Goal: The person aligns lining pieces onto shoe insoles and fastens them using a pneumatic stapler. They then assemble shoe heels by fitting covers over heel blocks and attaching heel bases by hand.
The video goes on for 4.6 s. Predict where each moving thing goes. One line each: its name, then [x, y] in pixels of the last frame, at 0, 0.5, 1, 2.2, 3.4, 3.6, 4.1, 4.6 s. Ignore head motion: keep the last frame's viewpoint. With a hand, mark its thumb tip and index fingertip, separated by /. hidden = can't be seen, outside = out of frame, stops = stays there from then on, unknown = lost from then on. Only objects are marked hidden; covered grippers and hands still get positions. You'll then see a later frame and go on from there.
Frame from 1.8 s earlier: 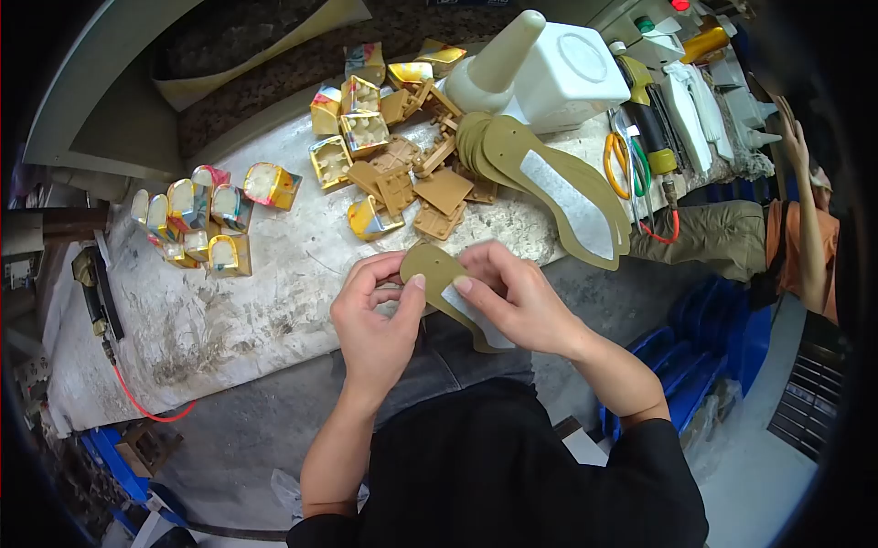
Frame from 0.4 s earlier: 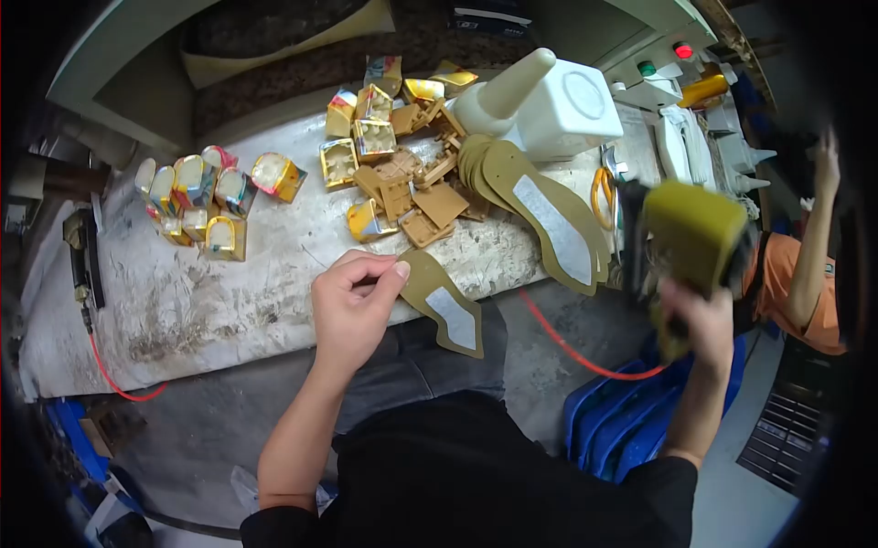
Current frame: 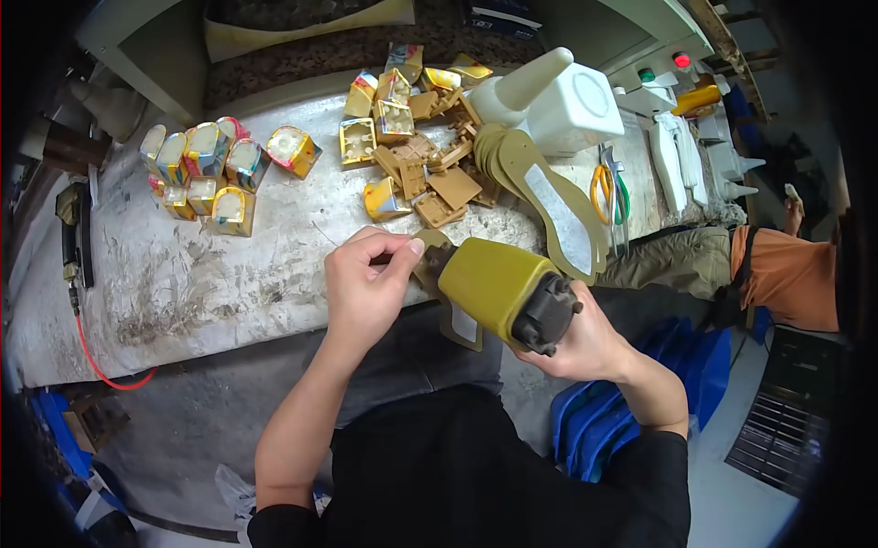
yellow-green pneumatic stapler: [505, 295] [592, 283] [634, 178] [651, 165] [651, 165] [651, 165] [661, 188] [513, 293]
olive insole with white strip: [456, 304] [458, 291] [384, 291] hidden [124, 324] stops
olive insole with white strip: hidden hidden hidden [634, 221] [455, 272] [466, 286] [481, 292] [432, 285]
colorful covered heel block: [154, 145] [154, 145] [154, 145] [123, 187] hidden hidden hidden hidden
left hand: [413, 242]/[410, 247] [413, 246]/[403, 244] [359, 306]/[366, 310] [131, 209]/[113, 177] [391, 262]/[389, 254] [380, 268]/[379, 266] [386, 263]/[386, 262] [388, 251]/[385, 251]
right hand: [512, 351]/[515, 324] [564, 327]/[567, 301] [626, 200]/[645, 180] [608, 246]/[620, 224] [427, 256]/[422, 248] [616, 193]/[624, 179] [642, 184]/[643, 199] [520, 349]/[514, 321]

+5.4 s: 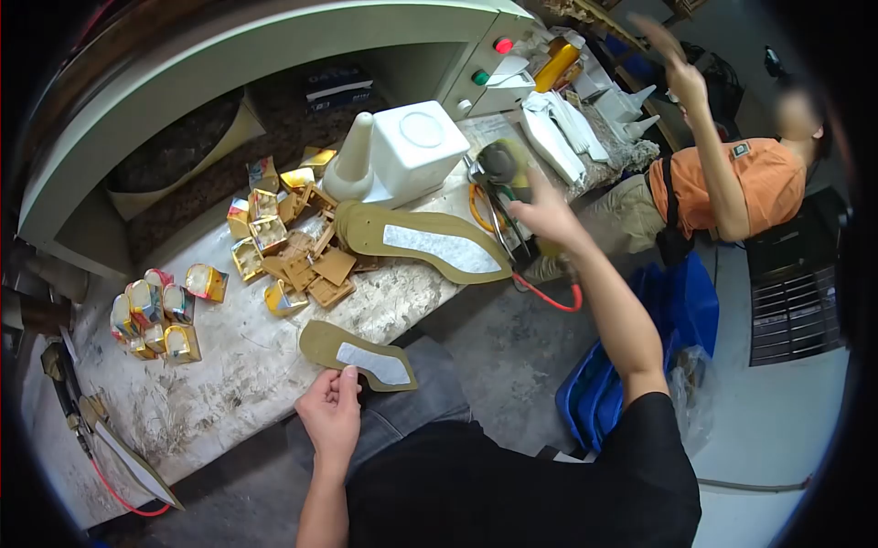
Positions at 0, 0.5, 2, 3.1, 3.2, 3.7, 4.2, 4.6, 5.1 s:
yellow-green pneumatic stapler: [512, 181] [506, 221] [506, 221] [502, 181] [500, 176] [436, 332] [409, 330] [507, 181] [499, 173]
olive insole with white strip: [359, 359] [189, 401] [139, 445] stops
olive insole with white strip: hidden hidden [386, 363] [382, 362] [381, 361] [371, 355] [373, 356] [372, 362] [239, 397]
left hand: [348, 371]/[349, 375] [178, 423]/[166, 405] [330, 361]/[310, 334] [325, 340]/[323, 340] [319, 342]/[319, 342] [316, 336]/[314, 337] [315, 333]/[314, 334] [372, 373]/[375, 381] [216, 403]/[223, 393]
right hand: [512, 205]/[521, 175] [419, 249]/[413, 186] [377, 349]/[382, 351] [492, 201]/[506, 173] [497, 191]/[507, 175] [459, 368]/[440, 334] [428, 378]/[413, 358] [513, 200]/[528, 177] [489, 194]/[517, 161]

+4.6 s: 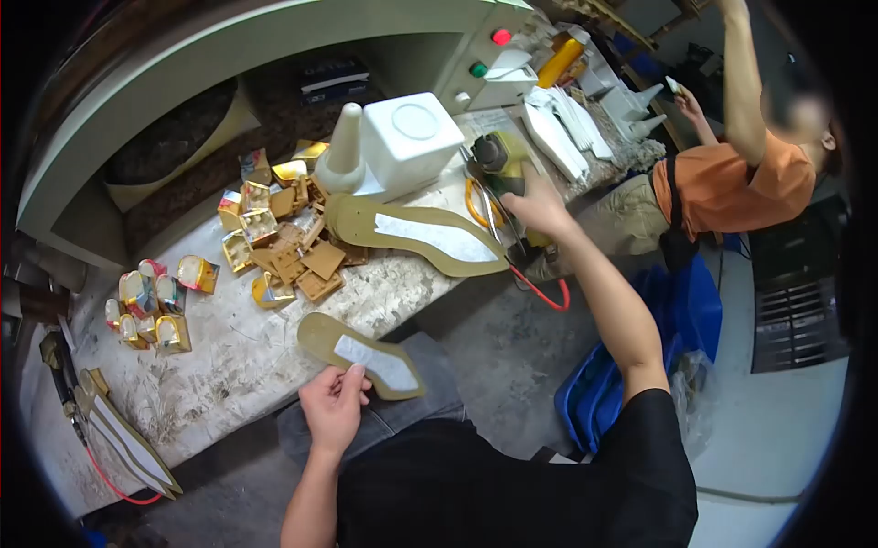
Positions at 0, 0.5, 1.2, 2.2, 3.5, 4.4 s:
yellow-green pneumatic stapler: [505, 175] [496, 168] [497, 173] [471, 164] [471, 164] [530, 155]
olive insole with white strip: [362, 358] [227, 388] [127, 411] stops
olive insole with white strip: hidden hidden hidden hidden [346, 357] [369, 360]
colorful covered heel block: [114, 314] [114, 314] [114, 314] [114, 314] [296, 351] hidden
left hand: [361, 369]/[363, 377] [203, 395]/[211, 385] [104, 395]/[107, 383] [97, 326]/[80, 298] [314, 345]/[305, 332] [305, 339]/[305, 342]
right hand: [510, 195]/[527, 173] [486, 189]/[516, 155] [496, 164]/[511, 138] [391, 241]/[388, 192] [336, 337]/[342, 338] [517, 165]/[527, 176]

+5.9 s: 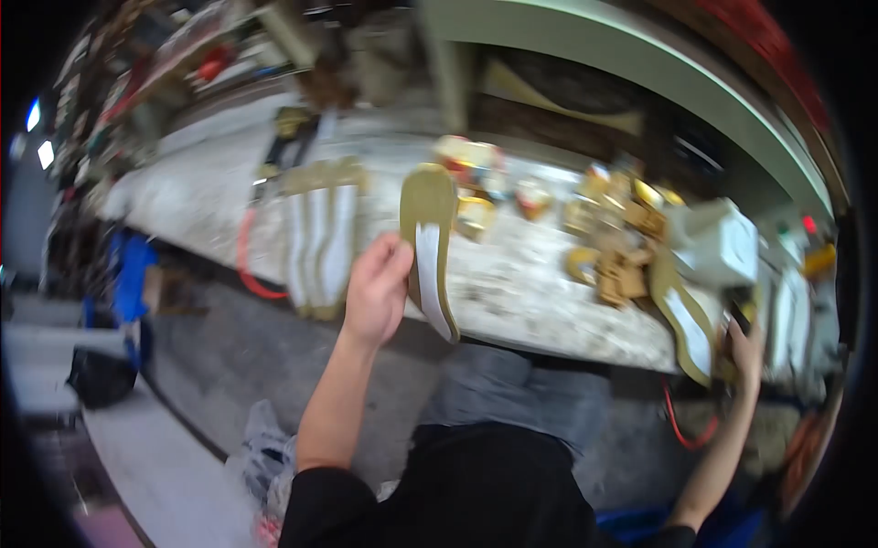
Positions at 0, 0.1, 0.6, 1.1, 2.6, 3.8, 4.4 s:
yellow-green pneumatic stapler: [741, 318] [738, 315] [745, 326] [745, 326] [745, 326] [644, 376] [749, 364]
olive insole with white strip: [429, 249] [335, 219] [291, 216] stops
olive insole with white strip: hidden hidden hidden [708, 335] [585, 368] stops
colorful covered heel block: [475, 168] [475, 168] [475, 168] [500, 209] hidden hidden hidden
left hand: [394, 244]/[403, 244] [311, 200]/[321, 197] [298, 201]/[291, 195] [504, 235]/[497, 192] [570, 324]/[572, 316] [571, 319]/[570, 316] [560, 364]/[555, 367]
right hand: [736, 320]/[749, 306] [735, 321]/[751, 303] [673, 330]/[696, 297] [684, 342]/[720, 333] [588, 334]/[588, 316] [625, 422]/[632, 397] [731, 385]/[738, 360]

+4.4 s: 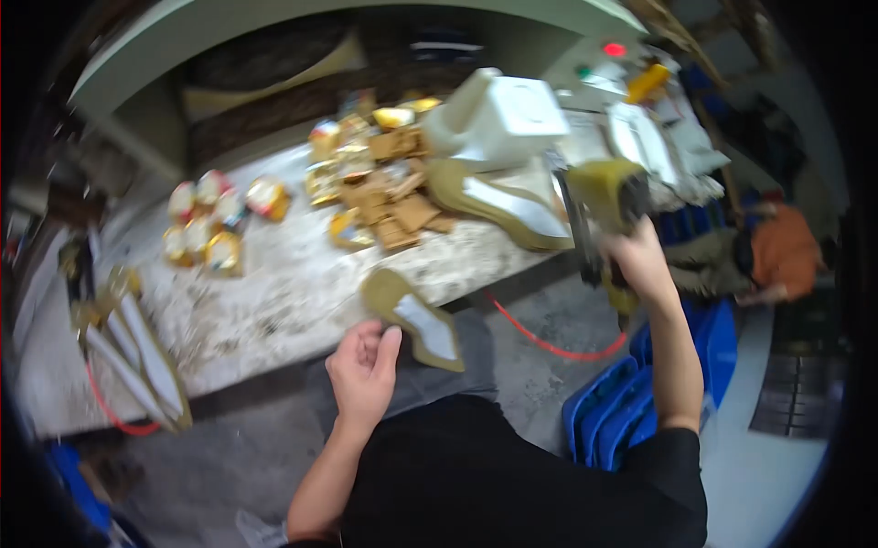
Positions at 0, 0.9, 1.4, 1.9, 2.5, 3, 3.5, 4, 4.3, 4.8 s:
yellow-green pneumatic stapler: [606, 212] [566, 159] [575, 170] [575, 170] [575, 170] [575, 170] [575, 170] [582, 170] [563, 235] [441, 297]
olive insole with white strip: [416, 318] [123, 333] [120, 348] stops
olive insole with white strip: hidden hidden hidden [546, 194] [407, 314] [385, 299] [389, 299] [393, 304] [396, 298] [386, 289]
colorful covered heel block: [178, 245] [178, 245] [178, 245] [185, 291] [336, 292] hidden hidden hidden hidden hidden
left hand: [388, 329]/[387, 333] [97, 313]/[83, 324] [104, 287]/[58, 296] [205, 297]/[167, 272] [348, 300]/[336, 273] [349, 287]/[344, 278] [344, 278]/[342, 280] [344, 276]/[342, 279] [344, 276]/[342, 278] [342, 270]/[339, 269]
right hand: [595, 243]/[590, 214] [577, 160]/[593, 135] [484, 210]/[488, 162] [540, 206]/[553, 189] [401, 295]/[399, 292] [365, 272]/[366, 262] [601, 160]/[614, 147] [572, 180]/[571, 179] [552, 280]/[546, 248] [450, 345]/[439, 317]

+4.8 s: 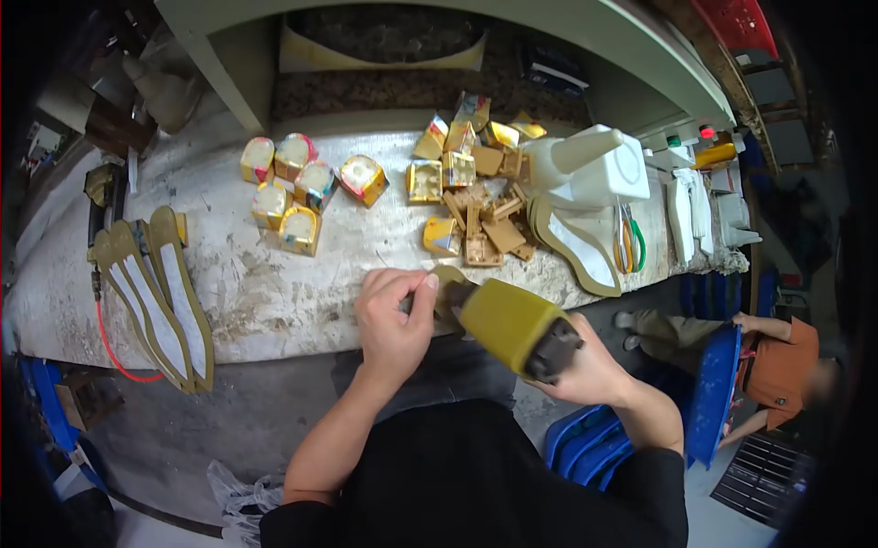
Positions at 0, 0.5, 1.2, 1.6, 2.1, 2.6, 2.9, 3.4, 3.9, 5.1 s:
yellow-green pneumatic stapler: [519, 329] [639, 246] [638, 232] [638, 232] [638, 232] [638, 232] [638, 232] [638, 232] [636, 226] [635, 301]
olive insole with white strip: [450, 299] [431, 312] [160, 264] [166, 293] stops
olive insole with white strip: hidden hidden hidden [553, 232] [572, 242] [499, 338] [487, 335] [478, 322] [483, 327] [482, 329]
colorful covered heel block: [272, 204] [272, 204] [272, 204] [272, 204] [439, 302] [453, 291] [440, 300] hidden hidden hidden
left hand: [429, 279]/[424, 276] [387, 317]/[380, 324] [143, 255]/[132, 258] [270, 253]/[265, 204] [441, 323]/[423, 284] [439, 317]/[437, 284] [448, 308]/[446, 284] [454, 295]/[451, 290] [453, 292]/[447, 288] [444, 302]/[435, 297]
right hand: [518, 374]/[514, 347] [641, 227]/[641, 218] [645, 237]/[646, 223] [550, 271]/[558, 218] [564, 262]/[586, 236] [505, 325]/[494, 326] [485, 324]/[488, 330] [477, 301]/[471, 284] [628, 223]/[636, 217] [615, 328]/[616, 304]

